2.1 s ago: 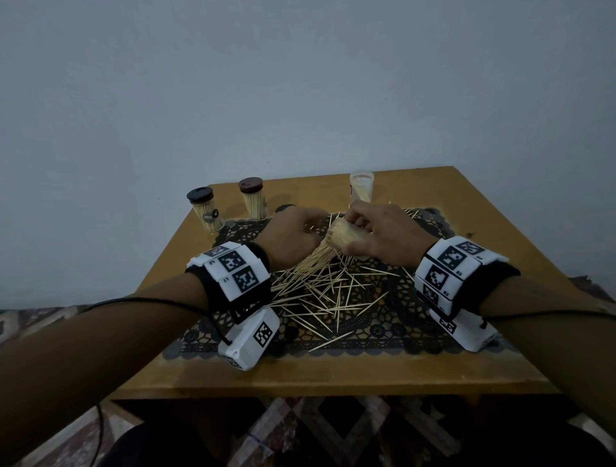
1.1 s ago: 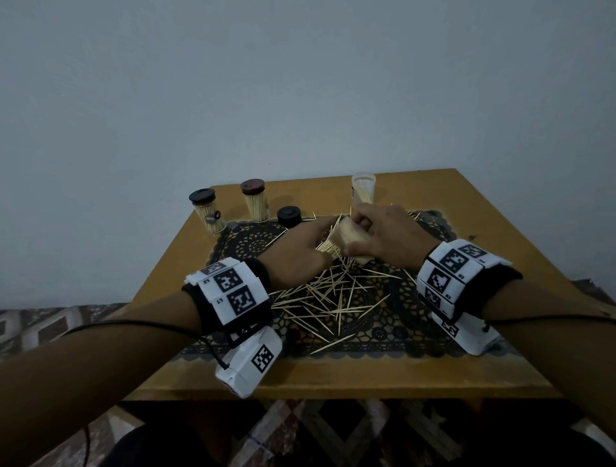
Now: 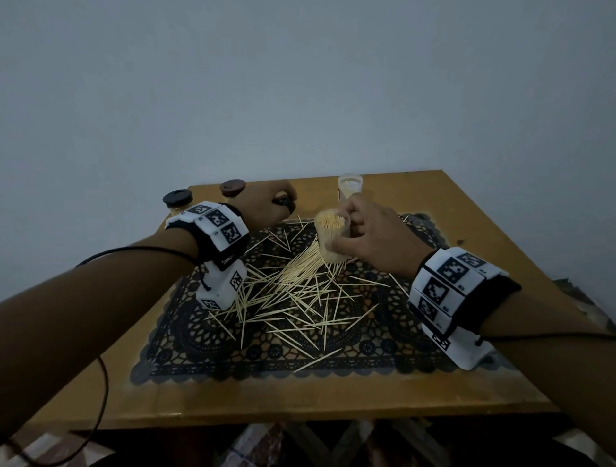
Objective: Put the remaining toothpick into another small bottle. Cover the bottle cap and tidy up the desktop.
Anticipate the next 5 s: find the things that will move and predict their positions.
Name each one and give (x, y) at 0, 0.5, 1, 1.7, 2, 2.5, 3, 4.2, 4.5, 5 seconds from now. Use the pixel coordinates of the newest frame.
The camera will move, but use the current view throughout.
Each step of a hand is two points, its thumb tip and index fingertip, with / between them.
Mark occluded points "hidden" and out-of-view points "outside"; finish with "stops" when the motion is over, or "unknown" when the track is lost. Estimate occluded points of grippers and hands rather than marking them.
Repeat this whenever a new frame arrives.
clear bottle full of toothpicks: (333, 236) (337, 233) (340, 237) (337, 226) (334, 228) (275, 210) (269, 204) (265, 198) stops
black bottle cap: (284, 202) (328, 208) (322, 210) (313, 211) (316, 205) (272, 186) (270, 184) (262, 183) stops
left hand: (286, 209)/(296, 200) (336, 221)/(338, 196) (335, 226)/(338, 197) (331, 204)/(324, 209) (325, 220)/(326, 203) (276, 199)/(274, 172) (267, 190)/(264, 176) (259, 212)/(261, 211) (213, 237)/(219, 237) (183, 232)/(191, 231)
right hand: (324, 246)/(340, 223) (325, 240)/(338, 215) (325, 240)/(330, 218) (324, 245)/(327, 215) (319, 247)/(328, 231) (346, 227)/(353, 202) (359, 217)/(361, 206) (383, 201)/(387, 201) (365, 184)/(379, 166) (334, 196)/(356, 185)

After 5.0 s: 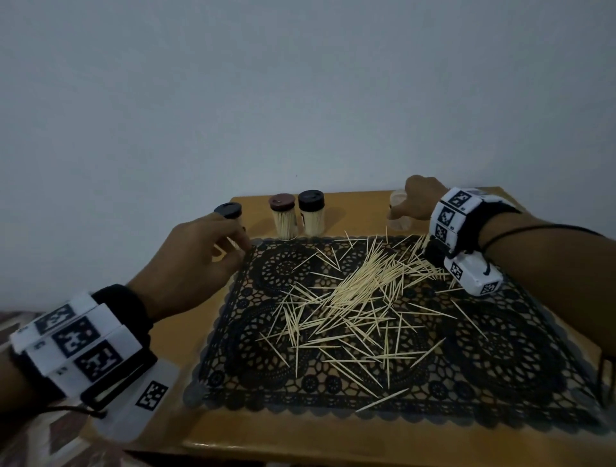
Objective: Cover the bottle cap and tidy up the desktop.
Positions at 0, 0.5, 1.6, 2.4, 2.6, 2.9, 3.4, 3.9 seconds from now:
nearly empty clear bottle: (400, 210) (404, 202) (532, 224) (475, 234) (477, 237) (504, 219) (487, 242) (455, 244)
black bottle cap: (434, 252) (434, 252) (444, 251) hidden hidden hidden (366, 224) (366, 224)
bunch of loose toothpicks: (360, 283) (360, 283) (360, 283) (360, 283) (360, 283) (360, 283) (360, 283) (378, 300)
left hand: (242, 251)/(250, 251) (264, 234)/(273, 234) (446, 254)/(457, 225) (356, 218)/(353, 207) (355, 224)/(350, 214) (393, 228)/(391, 216) (441, 260)/(435, 251) (407, 267)/(411, 269)
right hand: (387, 214)/(411, 203) (388, 200)/(402, 181) (500, 219)/(523, 196) (448, 228)/(465, 206) (449, 230)/(468, 208) (474, 209)/(494, 192) (460, 234)/(476, 215) (428, 238)/(447, 219)

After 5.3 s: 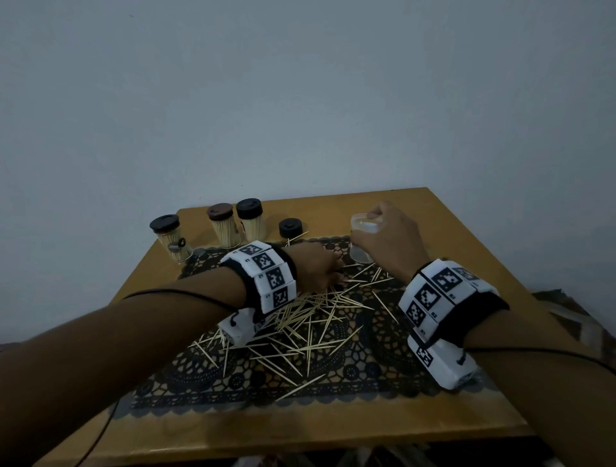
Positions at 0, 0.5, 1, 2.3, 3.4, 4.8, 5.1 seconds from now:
nearly empty clear bottle: (364, 238) (358, 214) (367, 213) (404, 201) (396, 201) (385, 208) (384, 207)
bunch of loose toothpicks: (310, 300) (332, 314) (333, 309) (335, 304) (317, 333) (304, 287) (307, 288)
left hand: (341, 277)/(335, 269) (376, 283)/(376, 270) (366, 279)/(366, 270) (393, 267)/(391, 244) (369, 297)/(352, 291) (307, 254)/(293, 265) (310, 265)/(295, 269)
right hand: (350, 233)/(365, 217) (345, 221)/(362, 192) (354, 214)/(377, 184) (390, 202)/(413, 177) (381, 197)/(405, 175) (371, 209)/(393, 183) (372, 208)/(392, 181)

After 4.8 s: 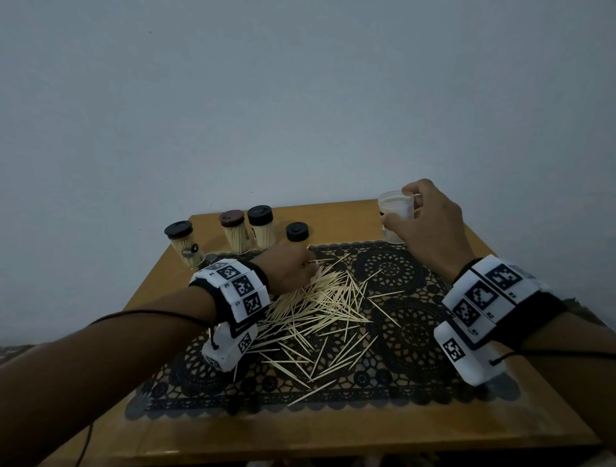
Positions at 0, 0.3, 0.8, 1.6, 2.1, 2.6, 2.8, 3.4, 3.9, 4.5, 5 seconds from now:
nearly empty clear bottle: (396, 216) (395, 215) (369, 240) (352, 263) (354, 267) (355, 268) (355, 267) (354, 269) (355, 269) (353, 274) (355, 268)
bunch of loose toothpicks: (318, 294) (320, 294) (337, 291) (310, 297) (311, 298) (311, 296) (314, 294) stops
left hand: (317, 261)/(304, 272) (320, 272)/(305, 275) (347, 310)/(335, 261) (300, 323)/(286, 273) (302, 334)/(303, 283) (300, 307)/(303, 277) (306, 312)/(305, 276) (304, 308)/(297, 279) (301, 306)/(304, 281) (297, 299)/(302, 296) (296, 294)/(306, 281)
right hand: (382, 217)/(403, 191) (382, 216)/(403, 190) (357, 243)/(371, 218) (341, 265)/(352, 241) (343, 270)/(355, 246) (344, 270)/(357, 247) (345, 269)/(356, 245) (344, 270)/(356, 248) (349, 287)/(339, 255) (351, 292)/(346, 264) (352, 284)/(348, 257)

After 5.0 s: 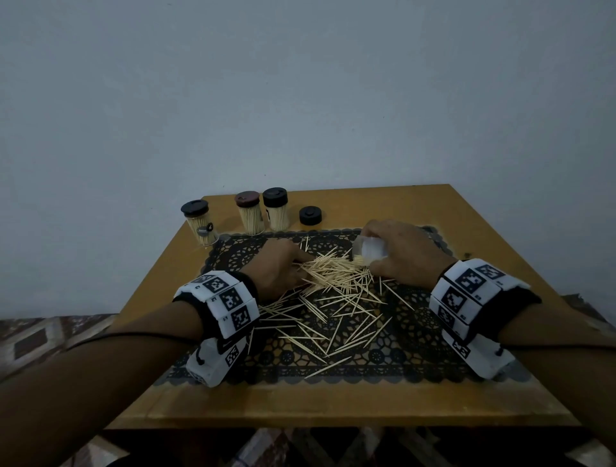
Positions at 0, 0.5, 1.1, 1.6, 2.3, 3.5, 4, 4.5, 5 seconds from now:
bunch of loose toothpicks: (328, 272) (337, 263) (334, 259) (332, 263) (321, 273) (339, 256) (341, 251) (342, 254) (339, 260)
left hand: (311, 274)/(321, 262) (330, 265)/(335, 265) (326, 260)/(335, 237) (340, 243)/(341, 243) (311, 298)/(300, 269) (332, 265)/(328, 265) (334, 250)/(338, 240) (339, 248)/(340, 245) (339, 247)/(345, 246)
right hand: (366, 266)/(364, 240) (357, 267)/(350, 242) (349, 272)/(348, 244) (346, 272)/(349, 245) (358, 270)/(359, 245) (350, 273)/(351, 251) (348, 270)/(356, 245) stops

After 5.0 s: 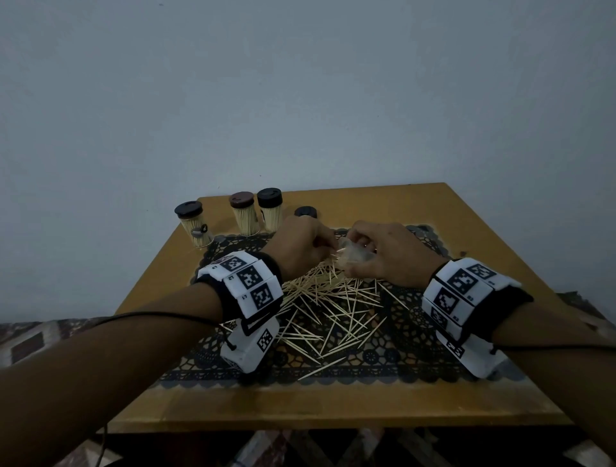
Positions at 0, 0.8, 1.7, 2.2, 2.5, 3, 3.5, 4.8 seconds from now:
bunch of loose toothpicks: (333, 260) (313, 275) (300, 255) (330, 258) (335, 259) (336, 255) (335, 255) (331, 254)
left hand: (332, 247)/(339, 246) (305, 302)/(299, 258) (287, 260)/(277, 270) (317, 264)/(307, 270) (328, 263)/(332, 248) (324, 249)/(329, 240) (321, 248)/(331, 236) (327, 245)/(332, 233)
right hand: (341, 273)/(347, 246) (349, 270)/(357, 245) (354, 264)/(361, 242) (343, 275)/(343, 250) (344, 272)/(346, 248) (342, 268)/(348, 245) stops

